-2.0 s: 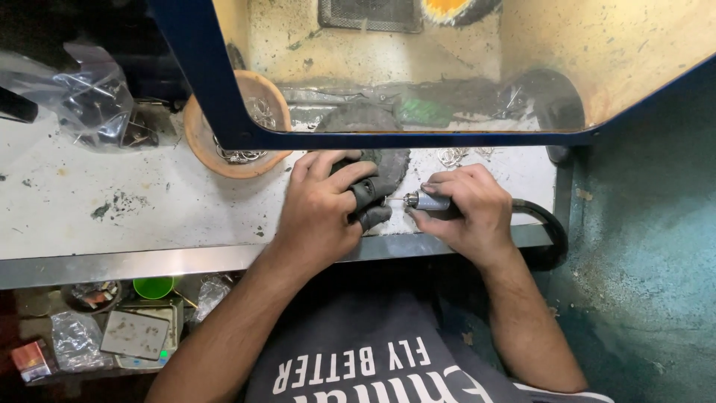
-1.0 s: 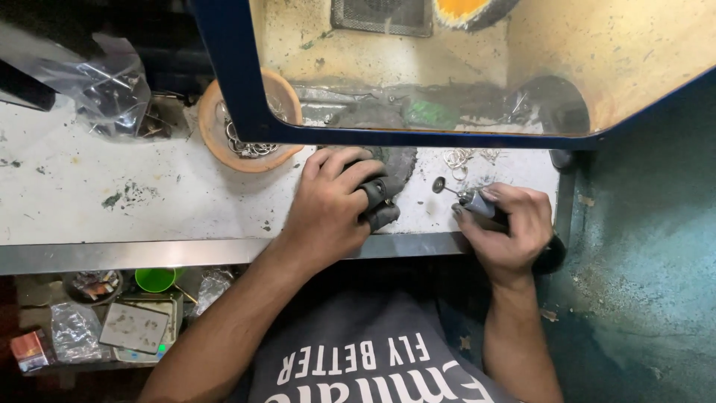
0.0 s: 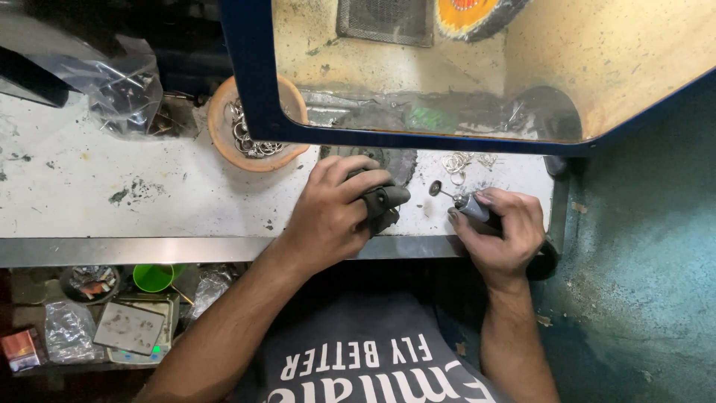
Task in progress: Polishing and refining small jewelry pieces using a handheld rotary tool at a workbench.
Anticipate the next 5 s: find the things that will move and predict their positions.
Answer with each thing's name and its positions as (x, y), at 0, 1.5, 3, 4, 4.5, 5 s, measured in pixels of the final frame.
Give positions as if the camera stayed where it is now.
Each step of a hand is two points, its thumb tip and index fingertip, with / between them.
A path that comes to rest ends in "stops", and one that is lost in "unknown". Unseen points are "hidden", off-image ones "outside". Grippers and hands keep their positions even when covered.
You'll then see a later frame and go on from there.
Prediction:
handheld rotary tool: (474, 208) (477, 216) (526, 207) (527, 208) (433, 283) (446, 284)
left hand: (381, 211)/(381, 208) (300, 246)/(308, 225) (326, 247)/(348, 213) (345, 255)/(301, 201) (379, 285)/(383, 247) (384, 275)/(391, 236)
right hand: (447, 206)/(479, 200) (460, 212)/(484, 205) (503, 191)/(522, 191) (506, 196)/(519, 191) (400, 307)/(400, 271) (411, 287)/(415, 256)

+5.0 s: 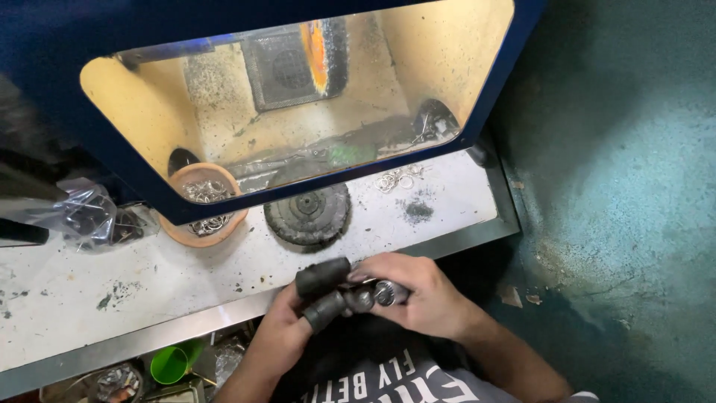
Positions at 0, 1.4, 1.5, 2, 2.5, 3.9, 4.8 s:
handheld rotary tool: (389, 293) (430, 181) (399, 190) (354, 200) (360, 191) (386, 184) (378, 185)
left hand: (340, 302)/(343, 264) (294, 270)/(306, 249) (293, 262)/(306, 253) (290, 257)/(298, 249) (325, 255)/(314, 234) (345, 235)/(323, 227) (343, 236)/(325, 227)
right hand: (360, 305)/(354, 277) (413, 187)/(419, 176) (392, 201)/(396, 180) (348, 219)/(350, 188) (346, 219)/(363, 189) (365, 183)/(385, 164) (356, 186)/(372, 166)

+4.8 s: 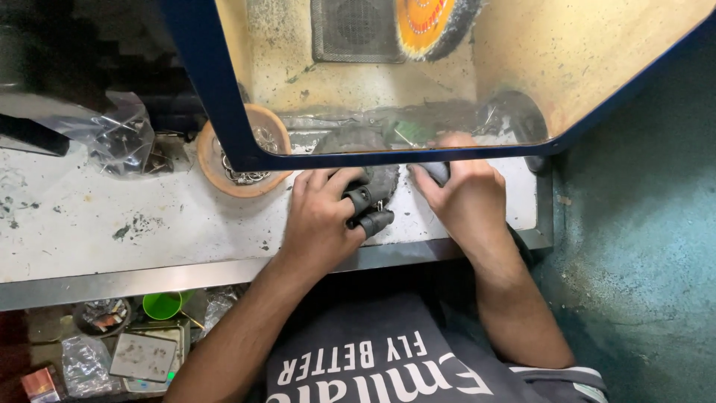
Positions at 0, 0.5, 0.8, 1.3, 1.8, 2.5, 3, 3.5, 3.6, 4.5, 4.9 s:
handheld rotary tool: (435, 171) (438, 211) (424, 210) stops
left hand: (387, 217)/(370, 203) (372, 213)/(368, 205) (377, 211)/(370, 203) (374, 207)/(374, 197) (380, 210)/(375, 202) (390, 214)/(378, 198) (381, 209)/(376, 200) (382, 212)/(373, 204) (374, 212)/(373, 204) (375, 216)/(374, 204) (385, 218)/(375, 203)
right hand: (411, 166)/(435, 149) (412, 216)/(434, 199) (403, 214)/(420, 197) (403, 213)/(419, 196) (407, 218)/(419, 201) (405, 214)/(421, 199) (404, 217)/(418, 200) (403, 216)/(415, 197) stops

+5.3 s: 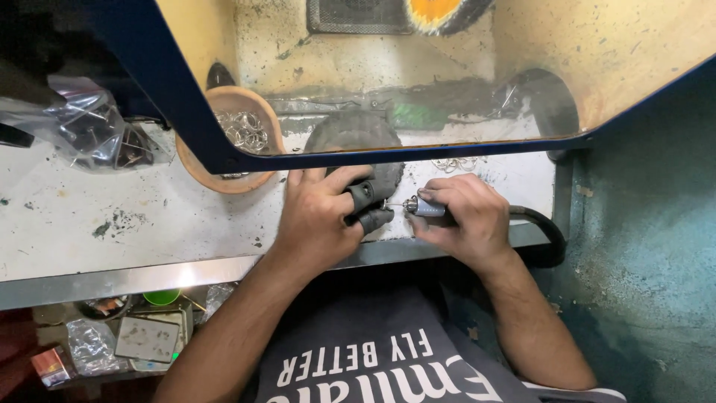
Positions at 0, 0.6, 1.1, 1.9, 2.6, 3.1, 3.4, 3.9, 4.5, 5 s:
handheld rotary tool: (428, 207) (430, 205) (428, 205) (432, 204) (426, 205) (430, 206) (460, 199) (486, 196) (484, 199) (486, 204)
left hand: (377, 211)/(374, 201) (390, 211)/(379, 195) (391, 209)/(378, 194) (393, 211)/(384, 190) (391, 208)/(382, 191) (382, 210)/(377, 199) (370, 210)/(365, 203) (362, 214)/(364, 204) (267, 197)/(232, 173) (304, 261)/(290, 239)
right hand: (408, 213)/(424, 195) (408, 211)/(427, 192) (406, 211)/(422, 191) (411, 209)/(427, 191) (406, 213)/(421, 192) (411, 209)/(425, 194) (440, 201)/(461, 190) (467, 191)/(494, 184) (471, 196)/(489, 183) (473, 202)/(492, 188)

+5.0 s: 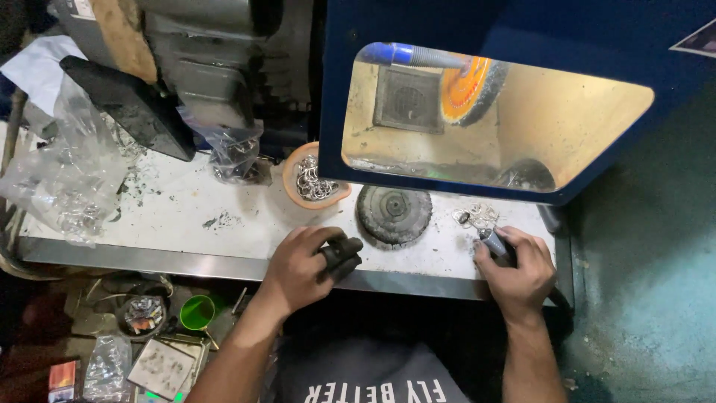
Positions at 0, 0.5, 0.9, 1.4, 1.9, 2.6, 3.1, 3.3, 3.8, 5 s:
handheld rotary tool: (496, 245) (529, 242) (532, 238) (528, 223) (527, 225) (521, 219) (532, 225) (533, 224) (519, 218) (502, 224)
left hand: (351, 264)/(344, 245) (343, 263)/(348, 245) (334, 260)/(341, 238) (342, 258)/(339, 245) (340, 258)/(343, 241) (340, 257)/(344, 242) (334, 259)/(342, 244) (337, 257)/(340, 244) (341, 256)/(340, 245) (345, 253)/(349, 238)
right hand: (485, 243)/(500, 232) (517, 235)/(535, 232) (519, 230)/(537, 228) (513, 219)/(528, 212) (511, 222)/(522, 222) (504, 214)/(519, 231) (514, 223)/(530, 221) (515, 225)/(530, 227) (499, 214)/(510, 209) (488, 224)/(501, 223)

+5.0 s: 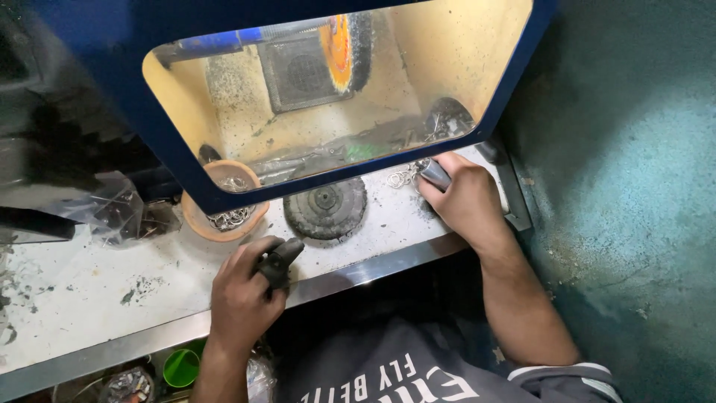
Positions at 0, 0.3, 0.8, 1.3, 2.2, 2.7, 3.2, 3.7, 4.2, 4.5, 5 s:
handheld rotary tool: (435, 176) (416, 189) (365, 201) (364, 205) (361, 211) (365, 198) (365, 189) (411, 179) (414, 170) (464, 177) (447, 185)
small silver ring: hidden (398, 193) (348, 218) (344, 224) (345, 223) stops
left hand: (285, 270)/(282, 253) (283, 271)/(282, 256) (269, 277)/(278, 270) (270, 277)/(277, 274) (326, 269)/(308, 234) (326, 251)/(329, 233) (345, 235)/(337, 224) (347, 233)/(337, 222) (334, 239)/(337, 223) (346, 237)/(339, 223) (355, 236)/(340, 224)
right hand: (422, 181)/(434, 175) (406, 200)/(396, 172) (353, 217)/(349, 184) (348, 222)/(350, 181) (350, 224)/(351, 187) (355, 230)/(359, 173) (355, 228)/(352, 160) (393, 200)/(400, 152) (398, 175)/(404, 144) (450, 189)/(465, 159) (429, 201)/(436, 163)

